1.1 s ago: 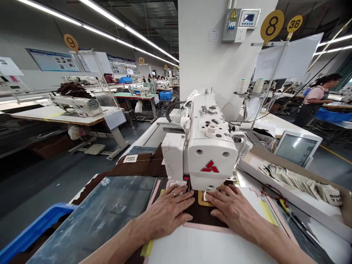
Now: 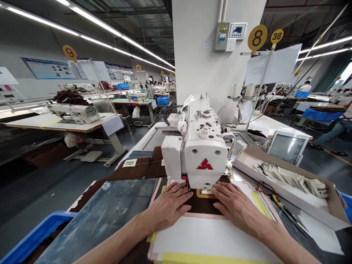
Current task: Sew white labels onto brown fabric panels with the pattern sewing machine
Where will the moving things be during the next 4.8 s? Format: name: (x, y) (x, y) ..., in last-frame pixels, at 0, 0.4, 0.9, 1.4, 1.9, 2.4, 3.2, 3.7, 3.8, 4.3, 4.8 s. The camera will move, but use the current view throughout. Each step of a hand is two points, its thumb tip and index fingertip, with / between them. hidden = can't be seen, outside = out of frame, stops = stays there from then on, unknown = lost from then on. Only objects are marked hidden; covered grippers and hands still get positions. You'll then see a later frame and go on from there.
brown fabric panel with white label: (202, 199) (192, 207) (195, 207) (200, 207) (201, 207) (199, 206) (201, 205) (202, 204) (202, 204) (203, 204) (205, 202)
left hand: (187, 207)/(193, 194) (173, 218)/(181, 203) (187, 205)/(193, 203) (196, 211)/(202, 197) (198, 210)/(206, 197) (196, 213)/(204, 200) (197, 214)/(205, 200) (195, 214)/(203, 200) (195, 214)/(203, 200) (195, 217)/(205, 199) (196, 211)/(203, 196)
right hand: (217, 204)/(210, 192) (210, 228)/(203, 204) (207, 230)/(202, 208) (205, 231)/(200, 206) (205, 229)/(199, 205) (204, 230)/(199, 206) (204, 231)/(201, 206) (220, 195)/(217, 194) (220, 195)/(217, 195) stops

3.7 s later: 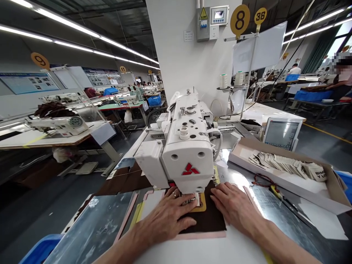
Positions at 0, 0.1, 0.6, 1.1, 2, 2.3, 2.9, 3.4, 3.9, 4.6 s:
brown fabric panel with white label: (198, 209) (198, 209) (200, 209) (201, 205) (196, 200) (198, 204) (205, 208) (203, 210) (183, 242) (178, 239)
left hand: (192, 221)/(199, 205) (192, 221)/(198, 204) (192, 224)/(201, 203) (192, 217)/(199, 199) (184, 222)/(188, 198) (172, 232)/(180, 214) (184, 233)/(192, 220) (184, 221)/(185, 229) outside outside/(172, 262)
right hand: (216, 196)/(213, 195) (216, 197)/(213, 196) (216, 196)/(214, 199) (216, 197)/(215, 198) (219, 202)/(213, 197) (226, 210)/(219, 203) (235, 232)/(227, 220) (226, 223)/(228, 232) outside (188, 256)/(177, 244)

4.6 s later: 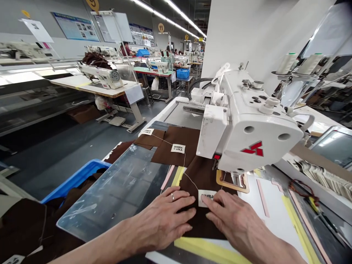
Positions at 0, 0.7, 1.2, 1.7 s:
brown fabric panel with white label: (205, 198) (206, 199) (210, 197) (213, 198)
left hand: (191, 225)/(198, 212) (195, 223)/(201, 203) (203, 228)/(211, 200) (208, 230)/(218, 200)
right hand: (211, 213)/(202, 201) (216, 211)/(208, 202) (229, 213)/(219, 202) (230, 209)/(222, 198)

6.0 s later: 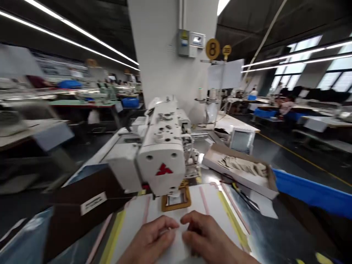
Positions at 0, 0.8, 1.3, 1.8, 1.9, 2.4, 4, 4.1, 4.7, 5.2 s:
left hand: (172, 232)/(175, 232) (173, 263)/(173, 212) (172, 255)/(173, 204) (171, 251)/(173, 204) (171, 251)/(173, 203) (171, 249)/(173, 204) (165, 248)/(171, 208) (165, 250)/(170, 209) (166, 258)/(168, 212) (169, 251)/(171, 206)
right hand: (185, 232)/(179, 223) (174, 244)/(177, 218) (174, 246)/(177, 216) (175, 249)/(175, 216) (175, 249)/(175, 214) (179, 249)/(173, 207) (199, 255)/(190, 226) (193, 253)/(185, 220) (183, 255)/(176, 222) (179, 254)/(176, 209)

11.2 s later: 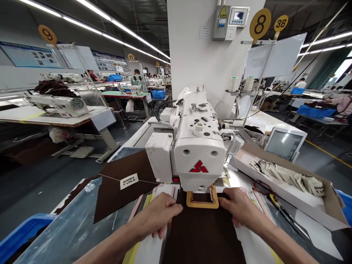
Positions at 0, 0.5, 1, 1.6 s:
plain brown fabric panel: (202, 231) (198, 222) (201, 225) (204, 205)
left hand: (183, 207)/(171, 218) (174, 196)/(177, 198) (186, 236)/(191, 208) (179, 240)/(188, 218)
right hand: (223, 199)/(229, 204) (223, 224)/(216, 207) (222, 230)/(216, 208) (230, 216)/(221, 202)

